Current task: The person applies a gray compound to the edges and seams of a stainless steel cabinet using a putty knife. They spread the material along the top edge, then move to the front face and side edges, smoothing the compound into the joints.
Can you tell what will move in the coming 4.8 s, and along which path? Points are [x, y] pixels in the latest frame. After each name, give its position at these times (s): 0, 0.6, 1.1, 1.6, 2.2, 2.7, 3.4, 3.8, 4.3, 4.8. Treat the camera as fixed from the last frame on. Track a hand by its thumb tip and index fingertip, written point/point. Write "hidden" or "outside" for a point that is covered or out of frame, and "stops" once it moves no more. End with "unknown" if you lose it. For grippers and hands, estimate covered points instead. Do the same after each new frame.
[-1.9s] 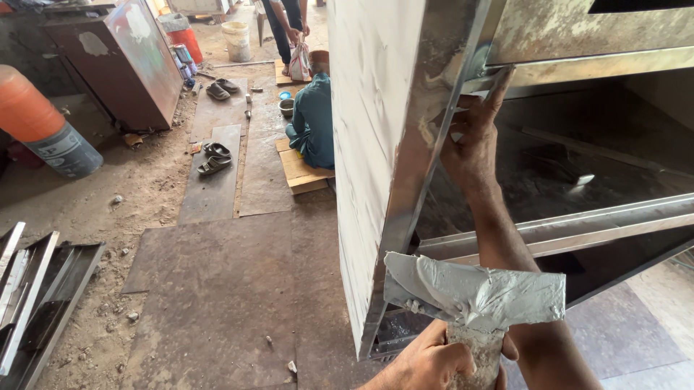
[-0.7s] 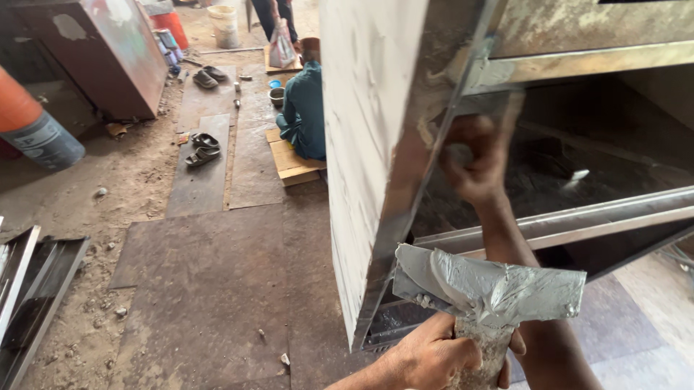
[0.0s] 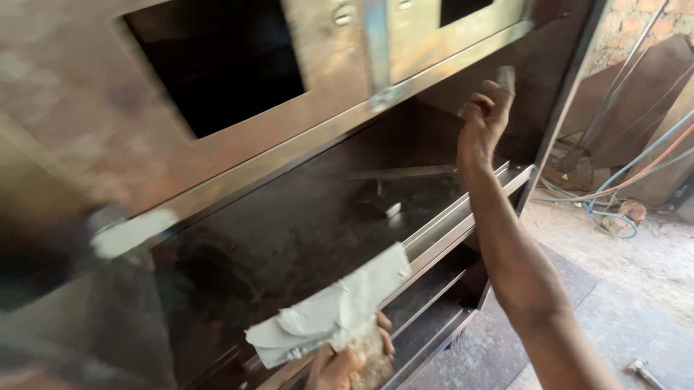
putty knife loaded with gray compound: [347, 328] [354, 306] [348, 305] [366, 287] [418, 188] [404, 165] [368, 153] [368, 174] [371, 186] [377, 184]
small rusty metal door with window and lock: [217, 81] [217, 81] [217, 81] [203, 65] [235, 84] stops
small shiny metal door with window and lock: [455, 26] outside outside outside stops
left hand: [355, 359]/[377, 324] [363, 301]/[385, 283] [356, 306]/[381, 285] [380, 311]/[390, 284] [421, 214]/[441, 199] [409, 190]/[420, 185] [374, 177]/[392, 157] [372, 200]/[391, 178] [373, 214]/[392, 189] [379, 209]/[399, 188]
right hand: [467, 106]/[496, 78] [411, 29]/outside [625, 99]/[673, 29] [248, 188]/[220, 96] [476, 164]/[485, 110] [483, 175]/[439, 144] outside outside outside outside

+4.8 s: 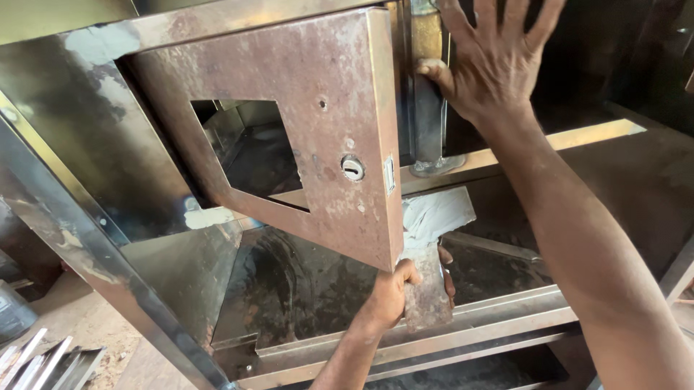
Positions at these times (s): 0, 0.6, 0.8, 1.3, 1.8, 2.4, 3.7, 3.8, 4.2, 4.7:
putty knife loaded with gray compound: [421, 247] [414, 253] [409, 258] [409, 264] [408, 268] [413, 275] [396, 292] [382, 297] [385, 310] [386, 318]
left hand: [414, 272]/[444, 259] [411, 278]/[439, 266] [407, 284]/[437, 271] [410, 289]/[437, 277] [408, 295]/[437, 279] [415, 304]/[442, 288] [392, 316]/[427, 300] [377, 320]/[415, 301] [374, 345]/[419, 319] [379, 352]/[420, 326]
right hand: [413, 65]/outside [391, 54]/outside [384, 64]/outside [388, 71]/[416, 10] [386, 58]/outside [413, 82]/[434, 27] [469, 216]/[480, 177] [451, 210]/[477, 167] [423, 192]/[477, 160] [405, 219]/[424, 177]

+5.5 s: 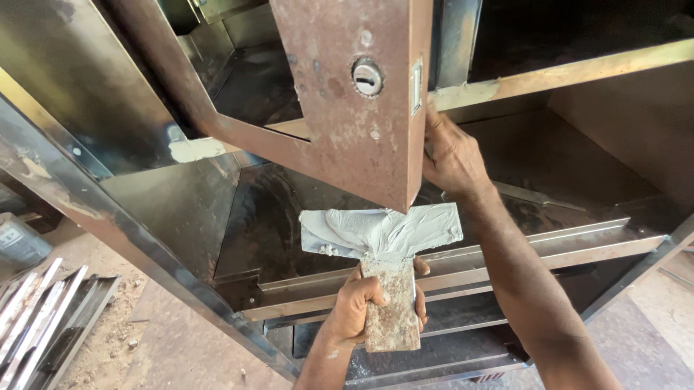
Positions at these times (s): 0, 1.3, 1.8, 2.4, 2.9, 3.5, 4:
putty knife loaded with gray compound: [386, 262] [393, 274] [402, 275] [391, 286] [392, 285] [394, 276] [397, 283]
left hand: [379, 293]/[419, 266] [388, 310]/[425, 281] [392, 311]/[433, 278] [381, 321]/[423, 293] [383, 319]/[423, 291] [385, 309]/[423, 287] [388, 317]/[427, 295]
right hand: [417, 149]/[440, 92] [413, 152]/[417, 100] [436, 148]/[499, 102] [450, 147]/[508, 98] [425, 140]/[484, 89] [433, 138]/[474, 89] [436, 141]/[498, 96]

